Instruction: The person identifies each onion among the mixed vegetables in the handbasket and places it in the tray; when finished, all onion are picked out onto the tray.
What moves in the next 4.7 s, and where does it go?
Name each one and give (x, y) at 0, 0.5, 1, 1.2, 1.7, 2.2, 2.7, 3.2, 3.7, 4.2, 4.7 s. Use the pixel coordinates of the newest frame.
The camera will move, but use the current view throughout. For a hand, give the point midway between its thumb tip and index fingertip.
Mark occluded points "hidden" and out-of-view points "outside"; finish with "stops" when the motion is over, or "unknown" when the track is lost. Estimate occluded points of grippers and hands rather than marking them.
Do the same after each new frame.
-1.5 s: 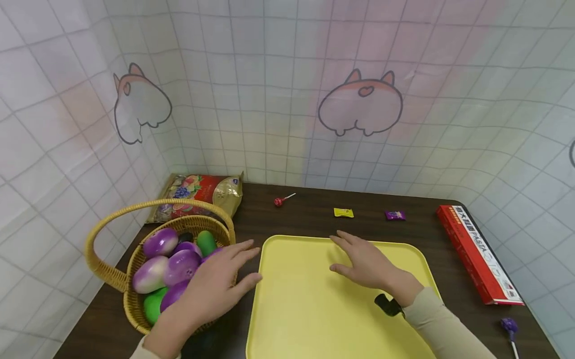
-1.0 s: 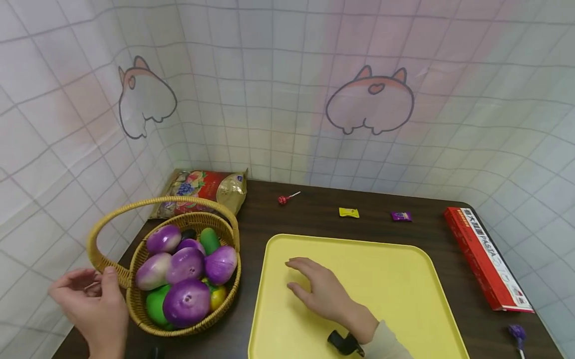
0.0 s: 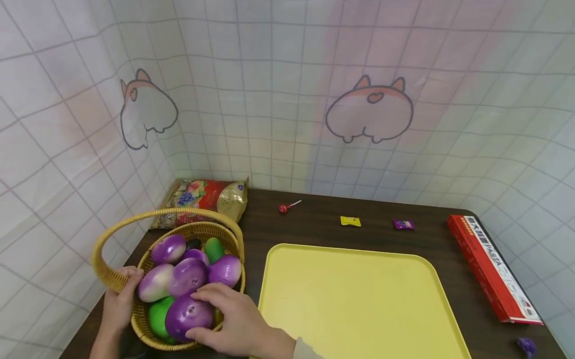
purple and white onion: (189, 317) (190, 318) (216, 284) (238, 272) (289, 243) (297, 252) (289, 258) (284, 259) stops
right hand: (193, 310) (190, 313) (223, 278) (241, 267) (291, 239) (295, 247) (290, 254) (286, 255) (286, 255) (289, 248) (269, 249)

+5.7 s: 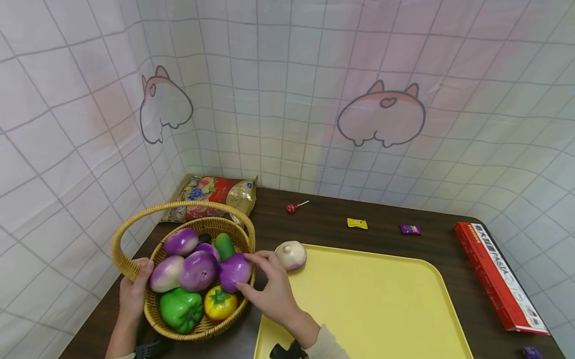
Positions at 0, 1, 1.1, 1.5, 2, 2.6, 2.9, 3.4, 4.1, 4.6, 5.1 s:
purple onion: (235, 272) (234, 273) (234, 273) (234, 279) (229, 277) (247, 269) (277, 264) (327, 252) (346, 255) (337, 261) (332, 260)
right hand: (242, 267) (238, 273) (238, 273) (237, 275) (231, 276) (243, 264) (272, 258) (319, 249) (342, 249) (332, 255) (331, 256)

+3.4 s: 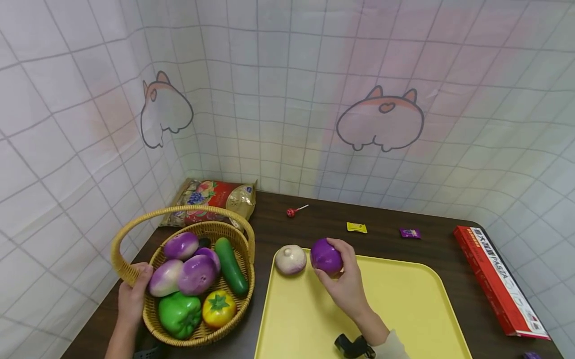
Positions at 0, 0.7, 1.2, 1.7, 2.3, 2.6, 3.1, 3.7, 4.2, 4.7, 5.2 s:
purple onion: (327, 256) (346, 258) (337, 265) (332, 264) (328, 263) (326, 263) stops
right hand: (319, 253) (342, 253) (331, 259) (331, 260) (328, 260) (329, 261) (333, 254) (284, 263) (218, 287) (201, 268) (196, 265)

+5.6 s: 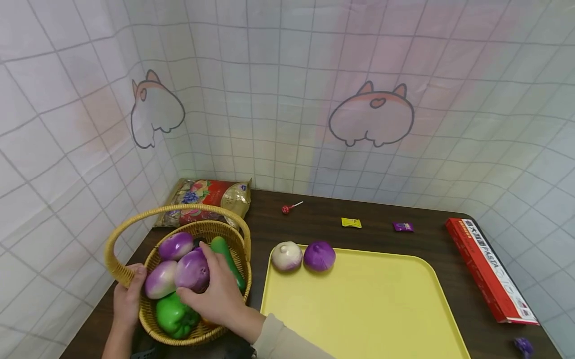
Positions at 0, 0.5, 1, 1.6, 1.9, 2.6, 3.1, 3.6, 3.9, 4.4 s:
purple and white onion: (192, 271) (220, 272) (266, 263) (332, 250) (355, 250) (359, 262) (353, 263) stops
right hand: (193, 261) (216, 266) (266, 259) (328, 248) (350, 248) (355, 257) (350, 258) (350, 258) (350, 259) (353, 256)

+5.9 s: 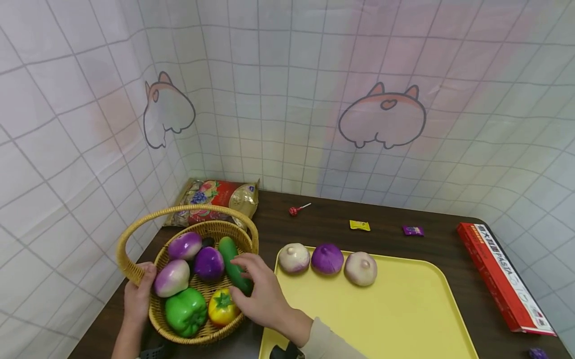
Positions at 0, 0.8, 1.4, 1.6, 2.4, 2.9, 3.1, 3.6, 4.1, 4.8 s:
dark purple onion: (209, 264) (209, 263) (202, 272) (201, 273) (204, 273) (211, 275) (226, 280) (269, 286) (299, 289) (300, 295)
right hand: (232, 271) (212, 255) (200, 267) (199, 268) (200, 267) (208, 270) (221, 274) (263, 281) (294, 282) (297, 292)

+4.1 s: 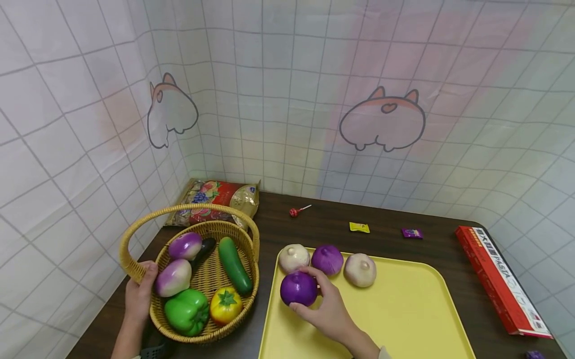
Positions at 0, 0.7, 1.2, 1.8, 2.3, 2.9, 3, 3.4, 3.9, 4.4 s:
right hand: (294, 283) (297, 292) (295, 291) (298, 289) (303, 282) (262, 286) (249, 289) (212, 286) (194, 265) (179, 267)

